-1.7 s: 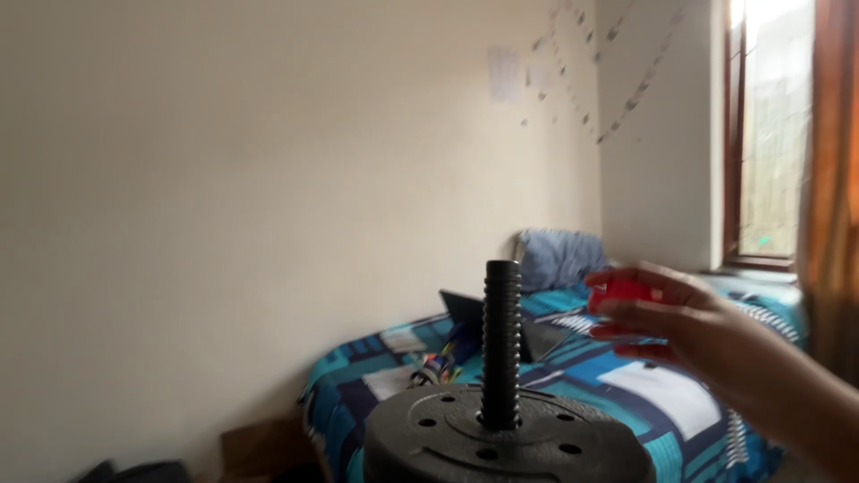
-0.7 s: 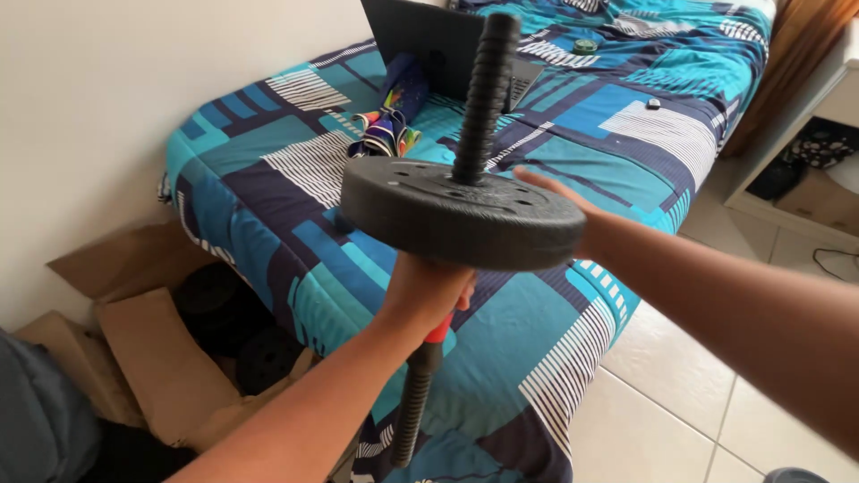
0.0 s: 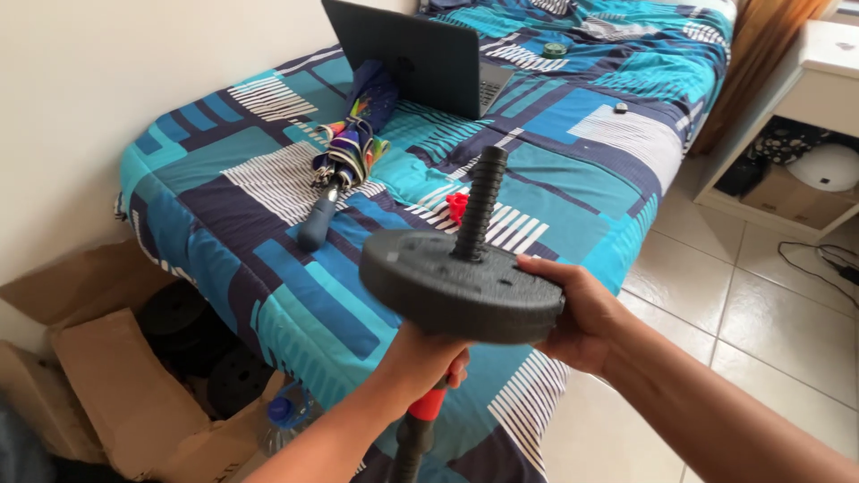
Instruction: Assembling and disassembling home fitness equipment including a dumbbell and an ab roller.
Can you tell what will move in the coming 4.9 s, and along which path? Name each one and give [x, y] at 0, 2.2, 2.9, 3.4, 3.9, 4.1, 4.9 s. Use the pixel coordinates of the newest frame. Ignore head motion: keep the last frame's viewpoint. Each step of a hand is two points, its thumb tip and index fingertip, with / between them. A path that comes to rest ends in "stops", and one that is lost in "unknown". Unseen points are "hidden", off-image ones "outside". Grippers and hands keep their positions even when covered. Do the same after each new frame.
black weight plate: [460, 283] outside [685, 448] [666, 474] stops
threaded dumbbell handle with red grip: [434, 376] hidden hidden hidden [361, 257] [361, 257] hidden
left hand: [473, 334]/[464, 345] [400, 383]/[378, 279] unknown
right hand: [521, 260]/[501, 275] outside [718, 459]/[721, 470] [698, 465]/[697, 471] outside/[548, 441] [501, 434]/[512, 372] outside

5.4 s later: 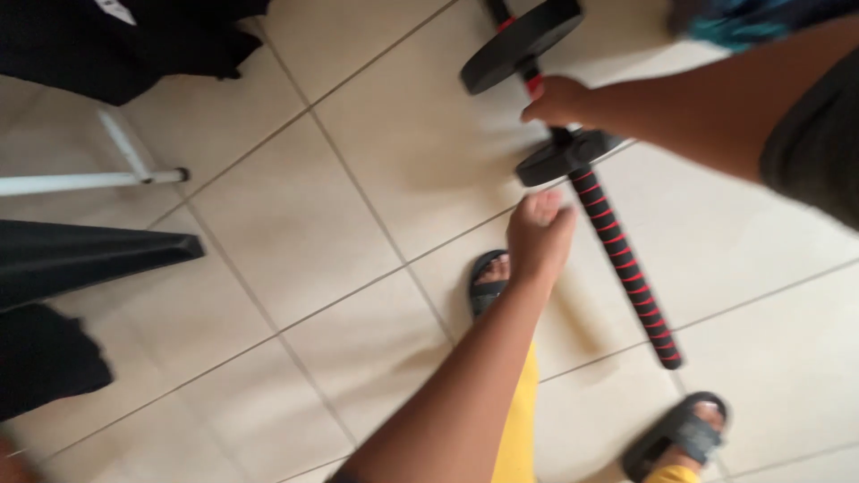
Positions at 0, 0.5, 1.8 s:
left hand: [572, 207]/[559, 196] [578, 199]/[568, 187] outside

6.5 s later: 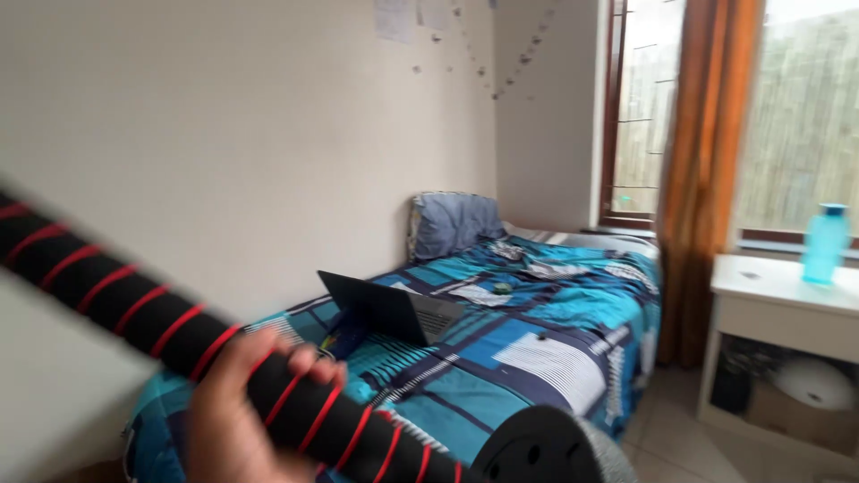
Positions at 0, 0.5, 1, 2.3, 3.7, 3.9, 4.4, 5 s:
dumbbell with black plates: [557, 453] [428, 277] [423, 290] [424, 333] stops
black foam bar with red stripes: [215, 352] [340, 191] [338, 205] [311, 243] [288, 247] [278, 254] [270, 260] [279, 250]
left hand: [265, 329]/[275, 348] [362, 182]/[362, 185] [377, 224]/[373, 227] [340, 247]/[315, 253] [350, 274]/[333, 278] [350, 282]/[330, 296] [350, 285]/[336, 300] [360, 292]/[341, 288]

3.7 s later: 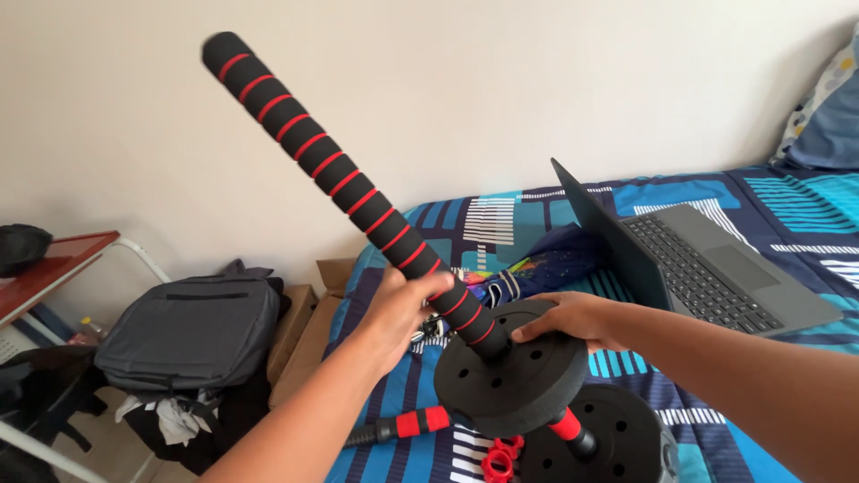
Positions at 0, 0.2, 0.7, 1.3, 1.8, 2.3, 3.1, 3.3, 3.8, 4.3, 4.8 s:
dumbbell with black plates: [564, 423] [565, 425] [556, 432] [555, 434] [556, 435] [549, 428] [514, 369] [508, 369] [507, 364] [539, 405] [532, 393]
black foam bar with red stripes: [360, 201] [360, 203] [330, 216] [326, 211] [323, 216] [313, 217] [328, 230] [317, 239] [326, 237] [332, 208] [333, 209]
left hand: [449, 275]/[435, 263] [458, 282]/[434, 284] [449, 291]/[432, 297] [440, 321]/[427, 292] [426, 310]/[414, 293] [404, 288]/[387, 288] [364, 256]/[354, 251] [386, 277]/[376, 274] [390, 286]/[385, 277] [389, 252]/[383, 245] [387, 252]/[390, 248]
right hand: [516, 340]/[517, 313] [517, 341]/[520, 313] [506, 351]/[510, 322] [506, 355]/[511, 321] [508, 357]/[510, 322] [504, 355]/[508, 320] [506, 356]/[504, 326] [501, 358]/[506, 325] [505, 357]/[509, 327] [495, 330]/[495, 314] [486, 318]/[495, 312]

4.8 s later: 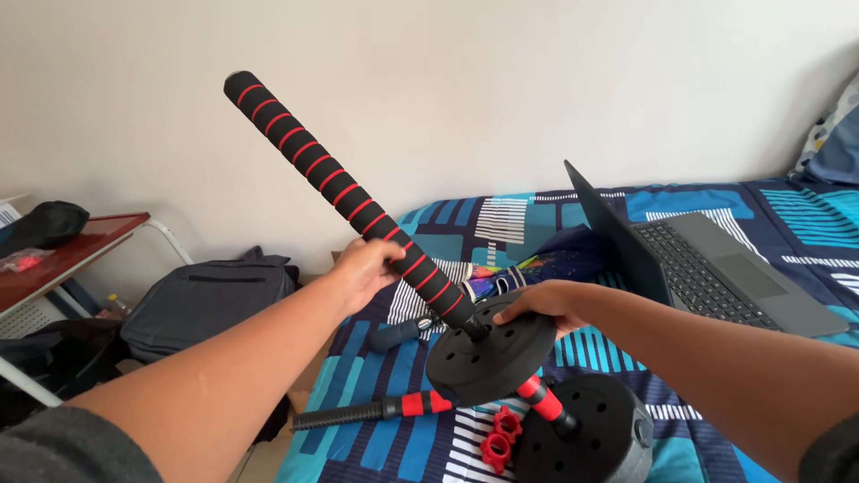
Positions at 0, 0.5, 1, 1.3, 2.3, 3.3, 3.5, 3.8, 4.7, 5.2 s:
dumbbell with black plates: [538, 396] [537, 394] [538, 400] [536, 401] [536, 403] [535, 416] [538, 420] [541, 424] [553, 442] [551, 439]
black foam bar with red stripes: [350, 201] [352, 195] [348, 200] [352, 204] [345, 202] [316, 281] [308, 305] [311, 319] [326, 383] [321, 391]
left hand: [402, 247]/[404, 243] [413, 250]/[405, 245] [416, 254]/[403, 264] [413, 269]/[413, 264] [425, 269]/[415, 271] [400, 321]/[397, 322] [388, 342]/[386, 346] unknown
right hand: [496, 318]/[505, 313] [496, 317]/[502, 310] [497, 324]/[503, 310] [496, 326]/[502, 314] [493, 324]/[502, 325] [524, 434]/[518, 420] [525, 442]/[535, 434] unknown

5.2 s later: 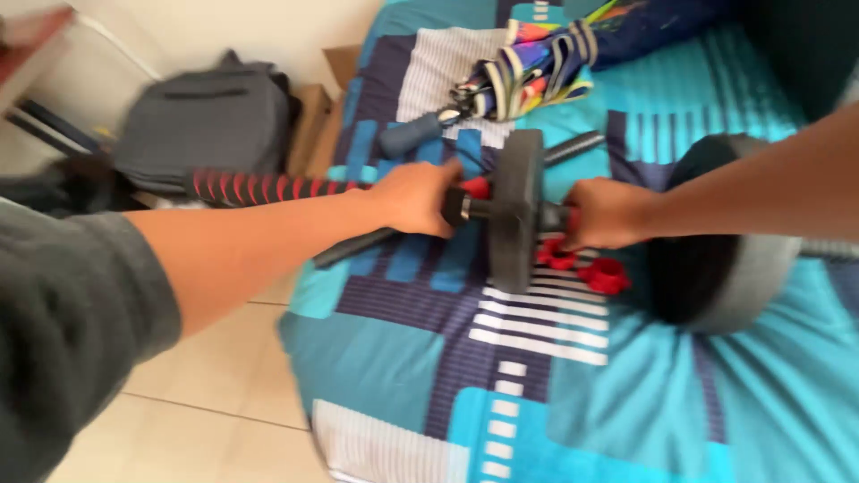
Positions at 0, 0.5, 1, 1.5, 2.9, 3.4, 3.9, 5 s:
threaded dumbbell handle with red grip: [466, 192] [466, 192] [466, 192] [466, 192] [482, 71] [494, 102] stops
dumbbell with black plates: [601, 221] [620, 228] [612, 231] [617, 225] [619, 229] [615, 226] [617, 223] [619, 219]
black foam bar with red stripes: [322, 196] [339, 247] [326, 259] [315, 245] [330, 236] [330, 236] [331, 228] [326, 224]
folded navy multicolored umbrella: [557, 60] [557, 60] [557, 60] [557, 60] [551, 6] [566, 30] stops
left hand: [451, 228]/[453, 192] [457, 239]/[451, 255] [442, 254]/[449, 240] [377, 269]/[384, 230] [450, 99]/[469, 61] [455, 224]/[459, 178] [454, 257]/[442, 241] [463, 263]/[448, 200]
right hand: [562, 253]/[576, 239] [576, 261]/[574, 244] [575, 263]/[576, 244] [575, 256]/[577, 240] [578, 257]/[580, 245] [579, 253]/[579, 239] stops

